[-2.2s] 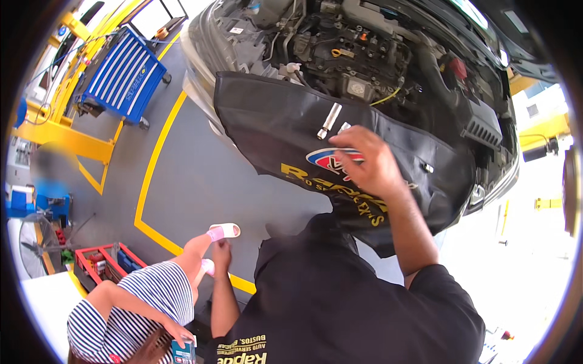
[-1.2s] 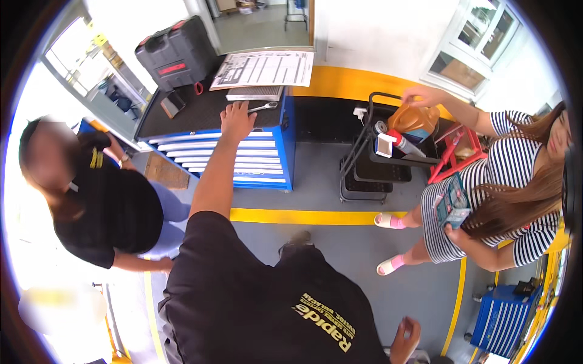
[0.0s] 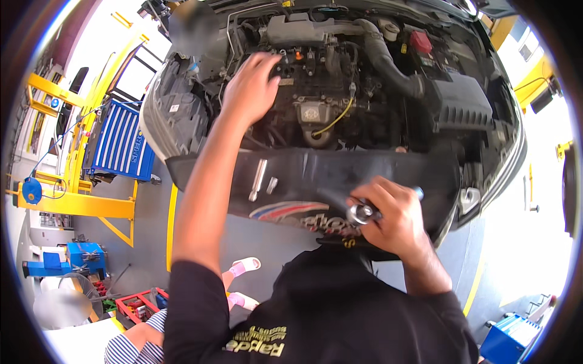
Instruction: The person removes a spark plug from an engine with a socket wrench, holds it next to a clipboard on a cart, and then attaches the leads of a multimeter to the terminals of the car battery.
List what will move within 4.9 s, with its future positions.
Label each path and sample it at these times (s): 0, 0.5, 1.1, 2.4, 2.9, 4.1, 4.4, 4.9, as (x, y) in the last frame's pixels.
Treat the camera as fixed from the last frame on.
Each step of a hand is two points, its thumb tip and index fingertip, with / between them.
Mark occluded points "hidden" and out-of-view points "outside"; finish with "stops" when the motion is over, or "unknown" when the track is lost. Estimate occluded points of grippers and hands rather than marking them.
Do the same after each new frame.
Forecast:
ratchet wrench with blue handle: (381, 207) (457, 214) (398, 230) (391, 252) (396, 253) (397, 231) (422, 215) (425, 214)
left hand: (276, 80)/(277, 61) (286, 51)/(277, 53) (292, 54)/(285, 51) (288, 53)/(281, 50) (293, 58)/(284, 53) (286, 55)/(278, 53) (290, 55)/(281, 51) (290, 58)/(284, 52)
right hand: (363, 209)/(361, 198) (449, 209)/(452, 209) (386, 238)/(394, 229) (370, 234)/(379, 231) (373, 234)/(382, 234) (379, 219)/(389, 222) (403, 197)/(411, 197) (411, 194)/(417, 199)

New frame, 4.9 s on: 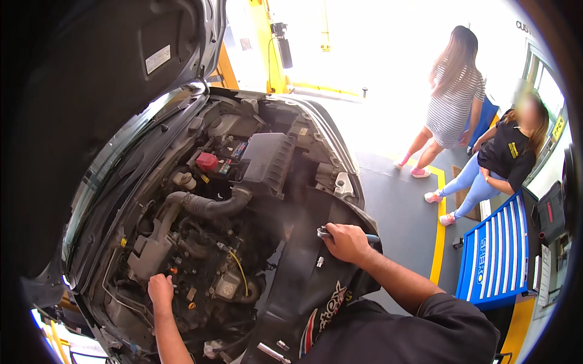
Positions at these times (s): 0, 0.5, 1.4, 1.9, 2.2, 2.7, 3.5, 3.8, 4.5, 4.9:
ratchet wrench with blue handle: (344, 236) (341, 236) (333, 239) (344, 234) (340, 229) (335, 229) (336, 230) (334, 231) (243, 264) (254, 277)
long extension bar with spark plug socket: (173, 286) (169, 286) (169, 284) (169, 284) (170, 284) (173, 283) (166, 280) (147, 295) (222, 291) (237, 301)
spark plug: hidden hidden hidden hidden hidden hidden hidden (174, 283) (223, 237) (191, 258)
left hand: (173, 278)/(165, 279) (171, 279)/(164, 284) (167, 278)/(160, 279) (171, 280)/(163, 284) (174, 273)/(169, 272) (169, 276)/(164, 276) (147, 270)/(144, 276) (123, 295)/(127, 303) (211, 335)/(222, 335) (231, 324)/(209, 302)
right hand: (326, 238)/(332, 233) (323, 238)/(329, 234) (325, 239)/(330, 233) (325, 236)/(331, 232) (333, 229)/(338, 226) (328, 229)/(334, 224) (330, 231)/(334, 225) (329, 233)/(332, 227) (228, 288)/(221, 278) (228, 297)/(218, 292)

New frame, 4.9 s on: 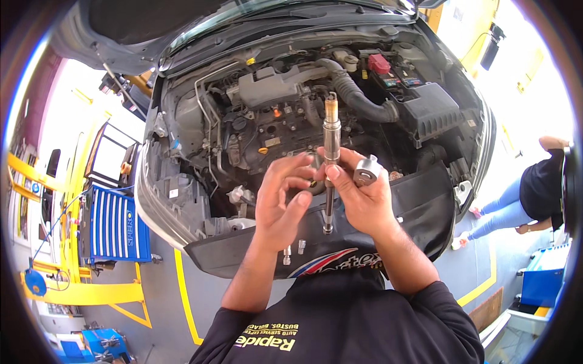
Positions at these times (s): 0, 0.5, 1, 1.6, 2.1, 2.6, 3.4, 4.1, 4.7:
ratchet wrench with blue handle: (366, 174) (411, 222) (433, 230) (420, 219) (429, 227) (426, 218) (427, 216) (424, 211) (414, 219)
long extension bar with spark plug socket: (331, 177) (380, 216) (413, 241) (403, 232) (410, 241) (409, 233) (409, 229) (401, 224) (383, 232)
spark plug: (332, 108) (372, 155) (418, 184) (402, 180) (407, 190) (406, 186) (403, 181) (392, 163) (381, 163)
black ignition coil: hidden (223, 122) (230, 116) (247, 127) (255, 122) (256, 119) stops
left hand: (306, 190)/(303, 157) (195, 128)/(192, 131) (224, 122)/(221, 120) (242, 112)/(236, 113) (252, 122)/(236, 115) (270, 128)/(238, 111) (264, 125)/(246, 115) (320, 133)/(309, 133) (361, 188)/(375, 164)
right hand: (329, 167)/(322, 155) (375, 208)/(370, 195) (418, 220)/(409, 217) (407, 212)/(400, 209) (412, 222)/(405, 218) (411, 215)/(402, 214) (407, 211)/(398, 207) (406, 205)/(388, 199) (394, 217)/(365, 209)

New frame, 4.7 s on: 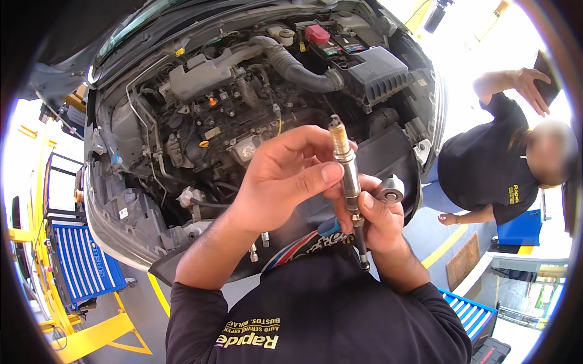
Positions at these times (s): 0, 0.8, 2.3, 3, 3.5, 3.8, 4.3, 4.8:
ratchet wrench with blue handle: (387, 193) (400, 228) outside outside outside stops
long extension bar with spark plug socket: (355, 214) (390, 240) outside outside outside stops
spark plug: (340, 136) (382, 181) outside outside outside stops
left hand: (322, 169)/(333, 139) (221, 216)/(226, 199) outside outside outside outside outside outside
right hand: (365, 195)/(329, 190) (392, 215)/(377, 216) outside outside outside stops

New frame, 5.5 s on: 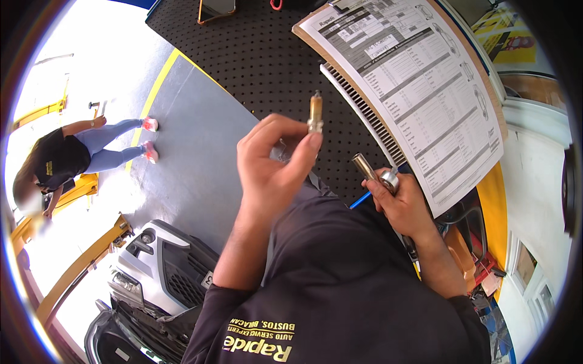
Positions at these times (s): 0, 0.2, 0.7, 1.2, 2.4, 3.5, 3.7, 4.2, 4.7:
ratchet wrench with blue handle: (390, 182) (388, 183) (388, 185) (387, 185) (372, 200) (357, 288) (295, 320) (219, 334) (191, 323)
long extension bar with spark plug socket: (384, 200) (383, 200) (381, 200) (381, 199) (366, 208) (332, 293) (284, 322) (222, 335) (189, 323)
spark plug: (315, 122) (318, 108) (316, 107) (316, 107) (328, 130) (286, 282) (228, 311) (188, 326) (178, 325)
left hand: (310, 140)/(305, 136) (315, 118)/(309, 111) (312, 129)/(300, 113) (306, 113)/(292, 100) (322, 124)/(288, 121) (289, 313)/(236, 291) (237, 334)/(195, 319) (210, 357)/(181, 335) (213, 354)/(219, 352)
right hand: (369, 182)/(367, 191) (369, 182)/(373, 195) (369, 181)/(369, 193) (368, 180)/(374, 196) (353, 196)/(354, 194) (321, 296)/(307, 283) (273, 324)/(266, 307) (208, 336)/(213, 326) (183, 324)/(187, 321)

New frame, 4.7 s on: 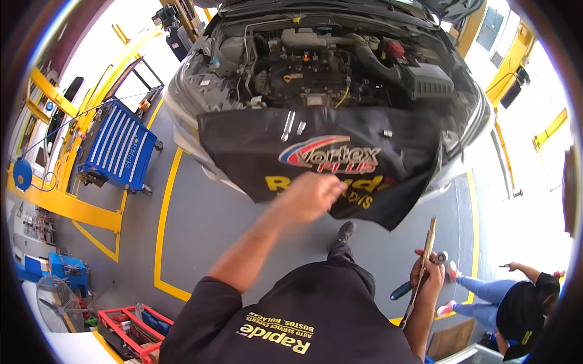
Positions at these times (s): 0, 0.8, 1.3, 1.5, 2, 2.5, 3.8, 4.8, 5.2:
ratchet wrench with blue handle: (417, 278) (405, 147) (369, 92) (342, 75) (325, 76) (320, 73) (412, 146) (402, 133) (399, 134)
long extension bar with spark plug socket: (420, 278) (401, 146) (364, 93) (341, 79) (320, 74) (311, 53) (284, 62) (295, 59) (289, 65)
spark plug: (432, 227) (398, 110) (349, 68) (313, 58) (297, 67) hidden hidden hidden hidden
black ignition coil: (292, 62) (291, 53) (273, 56) (265, 52) hidden hidden hidden hidden hidden
left hand: (342, 189)/(330, 194) (303, 69)/(291, 71) (270, 48)/(263, 57) (264, 59)/(259, 64) (274, 49)/(273, 44) (306, 50)/(304, 43) (283, 58)/(285, 54) (298, 59)/(294, 56) (294, 61)/(289, 58)
right hand: (428, 258)/(418, 251) (401, 130)/(397, 134) (357, 83)/(357, 89) (328, 70)/(332, 78) (307, 71)/(309, 74) (297, 61)/(300, 68) (407, 142)/(415, 141) (402, 137)/(400, 124) (399, 140)/(399, 127)

